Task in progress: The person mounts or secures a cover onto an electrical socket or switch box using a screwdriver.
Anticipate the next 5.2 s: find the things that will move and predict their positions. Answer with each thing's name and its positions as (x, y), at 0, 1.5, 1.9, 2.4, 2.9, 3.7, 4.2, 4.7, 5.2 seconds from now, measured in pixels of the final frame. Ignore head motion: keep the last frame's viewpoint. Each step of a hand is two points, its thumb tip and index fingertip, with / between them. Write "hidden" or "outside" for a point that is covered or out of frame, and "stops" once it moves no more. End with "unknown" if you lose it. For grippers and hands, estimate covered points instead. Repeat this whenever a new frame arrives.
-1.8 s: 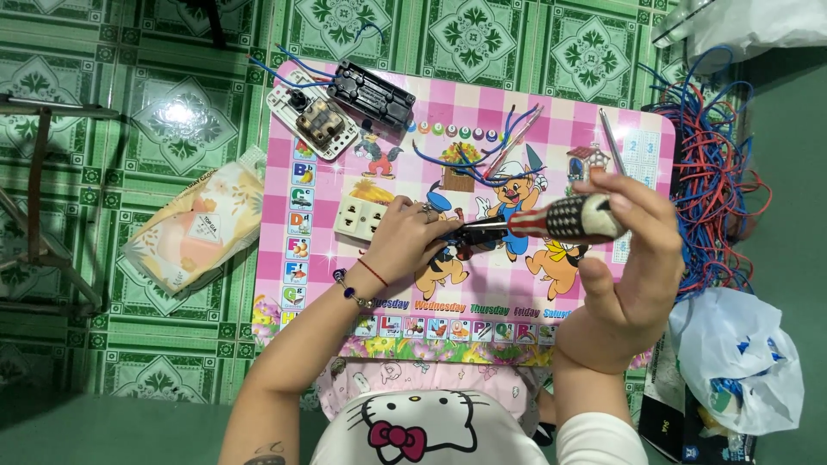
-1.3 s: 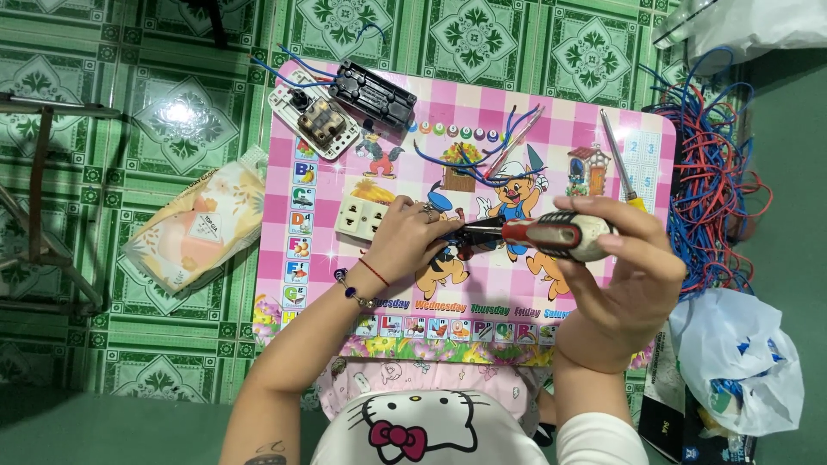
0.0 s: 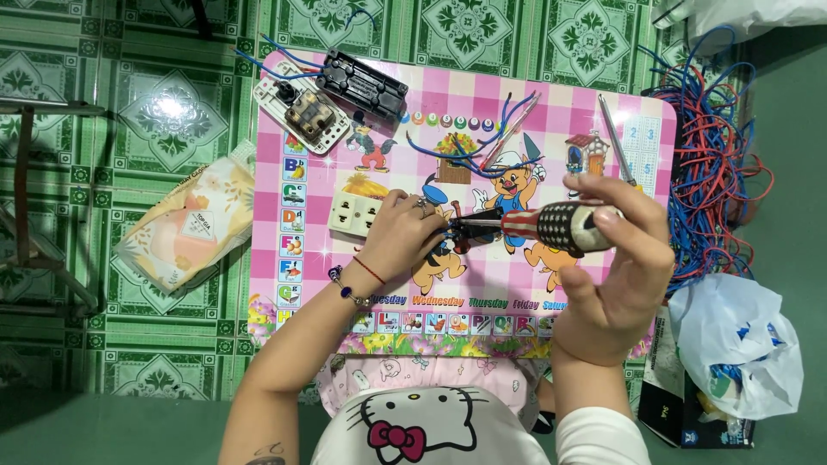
left hand: (441, 232)/(439, 225) (439, 225)/(451, 214) (440, 223)/(450, 212) (441, 219)/(447, 208) (444, 222)/(460, 204) (458, 240)/(460, 211) stops
right hand: (555, 263)/(600, 221) (547, 263)/(616, 233) (543, 231)/(617, 223) (540, 233)/(617, 221) (539, 251)/(620, 218) (543, 231)/(623, 227) (543, 243)/(612, 233) (560, 265)/(609, 236) (546, 226)/(606, 237)

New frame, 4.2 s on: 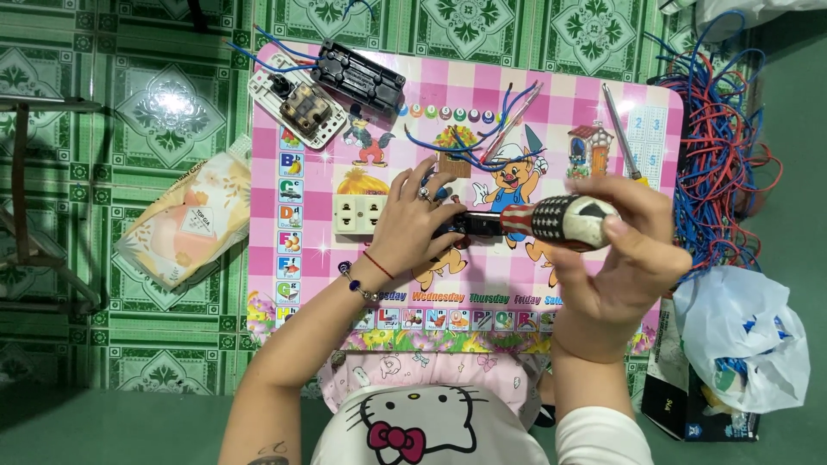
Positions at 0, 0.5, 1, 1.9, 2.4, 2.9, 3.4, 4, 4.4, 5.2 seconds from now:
screwdriver with stars-and-stripes handle: (540, 221) (540, 223) (544, 221) (537, 216) (540, 204) (532, 220) (537, 223) (567, 243) (558, 249) (545, 235)
left hand: (459, 235)/(461, 207) (460, 236)/(461, 209) (460, 234)/(460, 205) (458, 234)/(458, 206) (459, 231)/(459, 204) (458, 233)/(458, 206) (458, 233)/(458, 205) (451, 231)/(449, 209) (452, 226)/(444, 218) (441, 223)/(443, 220)
right hand: (546, 242)/(620, 231) (564, 265)/(616, 234) (550, 223)/(613, 236) (522, 195)/(581, 197) (528, 211)/(591, 183) (524, 234)/(574, 205) (548, 204)/(599, 208) (605, 245)/(665, 237) (589, 263)/(640, 247) (566, 229)/(614, 228)

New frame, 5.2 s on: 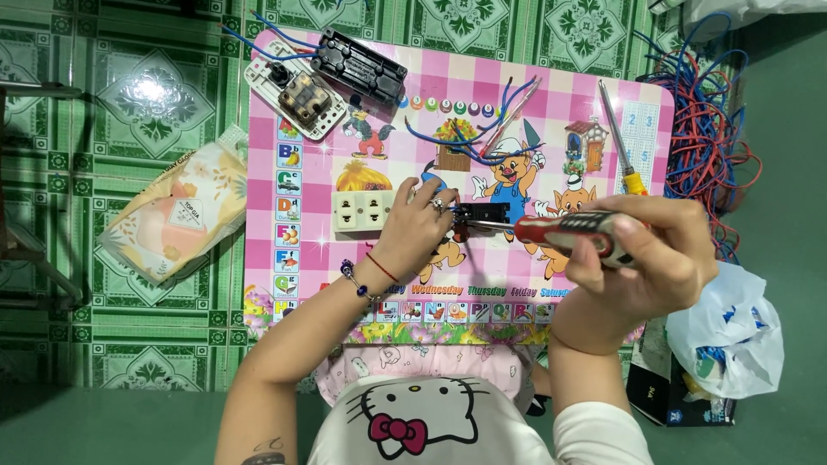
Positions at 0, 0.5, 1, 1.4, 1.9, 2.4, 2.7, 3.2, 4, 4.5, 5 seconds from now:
left hand: (441, 221)/(443, 217) (456, 222)/(452, 216) (449, 226)/(449, 220) (449, 226)/(458, 216) (447, 224)/(453, 217) (451, 225)/(454, 218) (450, 224)/(452, 219) (441, 218)/(448, 210) (452, 219)/(451, 207) stops
right hand: (573, 227)/(624, 227) (590, 218)/(630, 220) (550, 234)/(601, 251) (559, 226)/(604, 205) (519, 212)/(603, 187) (540, 256)/(590, 222) (535, 252)/(589, 231) (571, 240)/(585, 202) (525, 248)/(606, 244) (554, 240)/(625, 207) (572, 269)/(615, 250)

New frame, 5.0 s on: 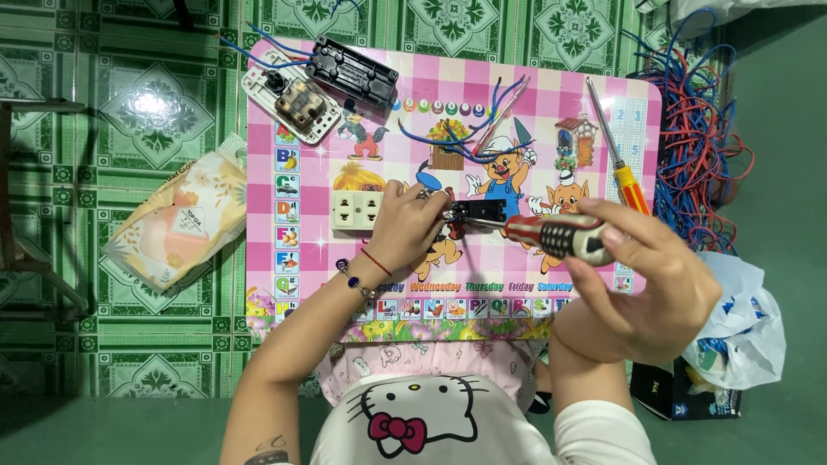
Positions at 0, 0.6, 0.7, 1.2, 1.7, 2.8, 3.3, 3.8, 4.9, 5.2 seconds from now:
screwdriver with stars-and-stripes handle: (540, 232) (532, 236) (525, 236) (534, 236) (537, 230) (558, 234) (559, 240) (565, 241) (565, 250) (567, 251)
left hand: (443, 213)/(446, 198) (446, 214)/(447, 200) (447, 214)/(446, 203) (447, 212)/(445, 200) (455, 226)/(453, 209) (448, 223)/(442, 217) stops
right hand: (565, 257)/(604, 234) (557, 266)/(595, 242) (539, 266)/(586, 244) (538, 250)/(614, 243) (549, 254)/(616, 232) (539, 251)/(606, 233) (568, 268)/(590, 247) (573, 261)/(608, 241) (559, 251)/(595, 252) (563, 249)/(605, 247)

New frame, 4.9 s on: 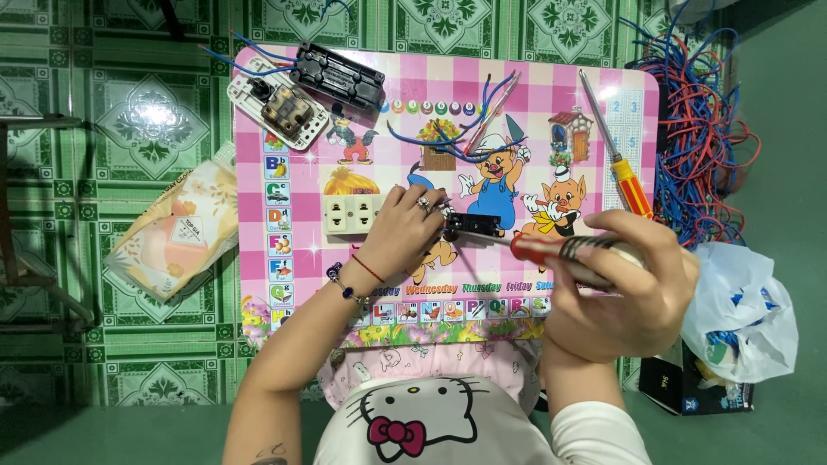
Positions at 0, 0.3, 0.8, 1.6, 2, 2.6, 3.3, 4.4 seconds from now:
screwdriver with stars-and-stripes handle: (556, 252) (559, 253) (553, 252) (551, 257) (539, 267) (542, 261) (580, 269) (540, 240)
left hand: (439, 226)/(434, 220) (441, 225)/(435, 219) (439, 229)/(433, 221) (438, 232)/(433, 222) (438, 230)/(436, 223) (438, 241)/(433, 226) (444, 247)/(439, 228) (453, 247)/(444, 212)
right hand: (552, 252)/(585, 254) (556, 250)/(596, 249) (553, 267)/(589, 256) (532, 265)/(592, 259) (538, 286)/(581, 277) (526, 262)/(580, 259) (577, 283)/(641, 275) (536, 244)/(583, 241)

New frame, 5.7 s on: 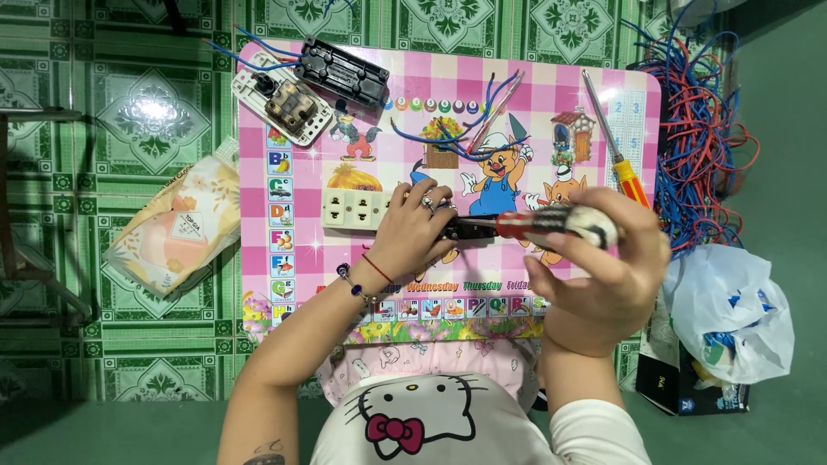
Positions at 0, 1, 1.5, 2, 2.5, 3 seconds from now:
screwdriver with stars-and-stripes handle: (532, 226) (531, 188) (533, 198) (525, 203) (528, 212) (522, 212)
left hand: (453, 241)/(450, 214) (451, 238)/(449, 209) (452, 234)/(449, 205) (454, 232)/(450, 203) (454, 233)/(452, 204) (463, 216)/(464, 209)
right hand: (520, 245)/(553, 237) (562, 208)/(520, 136) (524, 218)/(558, 132) (561, 226)/(529, 195) (554, 236)/(533, 175) (537, 218)/(535, 182)

